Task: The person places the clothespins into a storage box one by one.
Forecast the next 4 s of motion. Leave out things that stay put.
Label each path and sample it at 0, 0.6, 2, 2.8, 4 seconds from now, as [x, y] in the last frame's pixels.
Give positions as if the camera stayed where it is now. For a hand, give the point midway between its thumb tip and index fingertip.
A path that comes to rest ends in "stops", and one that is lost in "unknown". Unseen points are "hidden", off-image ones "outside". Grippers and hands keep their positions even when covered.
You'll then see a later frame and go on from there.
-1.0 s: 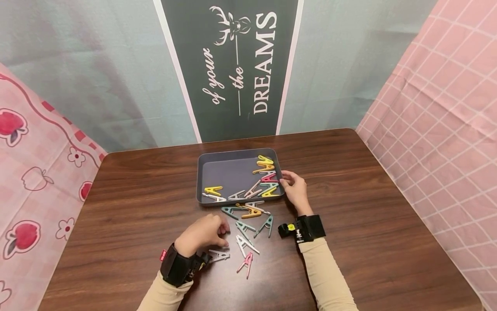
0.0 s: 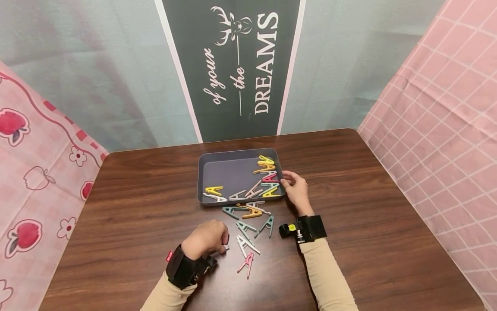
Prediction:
light gray clothespin: [224, 248] [223, 246] [221, 218] [222, 198] [229, 187]
left hand: [226, 253] [223, 253] [223, 223] [227, 201] [234, 188]

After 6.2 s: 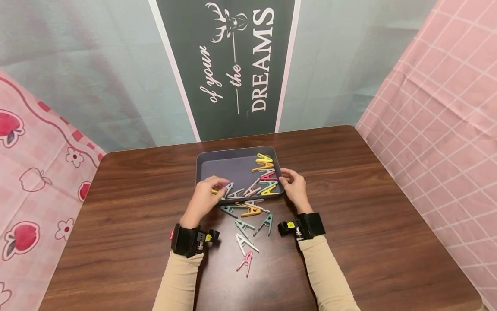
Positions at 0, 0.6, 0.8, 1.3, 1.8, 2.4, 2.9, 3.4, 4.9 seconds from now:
teal clothespin: [229, 210] hidden hidden hidden [235, 212] [235, 212] [236, 211] [239, 204] [236, 188]
left hand: [231, 187] [245, 208] [246, 212] [238, 214] [232, 216] [231, 221] [238, 219] [242, 211] [240, 191]

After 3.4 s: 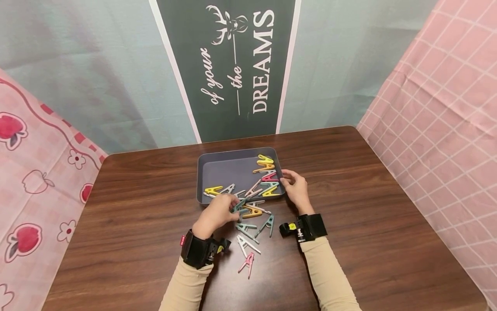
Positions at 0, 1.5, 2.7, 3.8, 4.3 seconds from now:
teal clothespin: [240, 205] [237, 190] [243, 182] stops
left hand: [243, 212] [241, 192] [246, 184] [244, 186] [241, 186]

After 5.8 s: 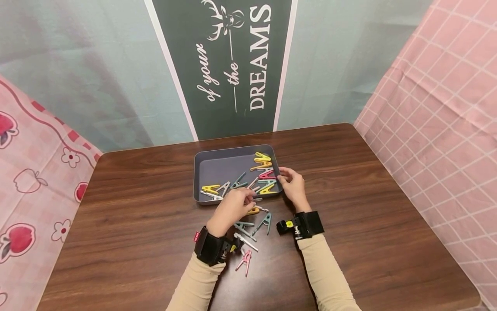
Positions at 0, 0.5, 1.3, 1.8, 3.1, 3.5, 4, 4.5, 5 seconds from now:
teal clothespin: [265, 222] [265, 222] [270, 222] [269, 221] [255, 188] [251, 182] [250, 177] [251, 174] [252, 173]
left hand: [260, 202] [270, 217] [274, 227] [271, 228] [259, 192] [255, 186] [252, 180] [253, 175] [253, 174]

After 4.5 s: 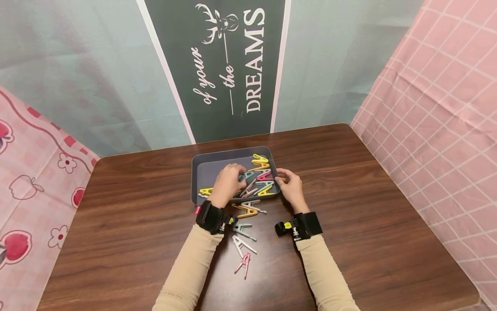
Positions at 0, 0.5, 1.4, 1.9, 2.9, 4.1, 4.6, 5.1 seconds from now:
left hand: [250, 176] [250, 176] [253, 177] [253, 177] [253, 186] [257, 204] [254, 213] [250, 215]

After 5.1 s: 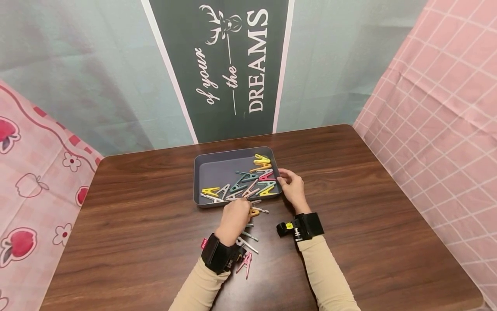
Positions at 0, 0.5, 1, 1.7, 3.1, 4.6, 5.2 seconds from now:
orange clothespin: [254, 212] [252, 214] [249, 214] [247, 211] [229, 190] [220, 182] [218, 183]
left hand: [252, 215] [248, 216] [246, 219] [246, 220] [232, 193] [223, 183] [220, 184]

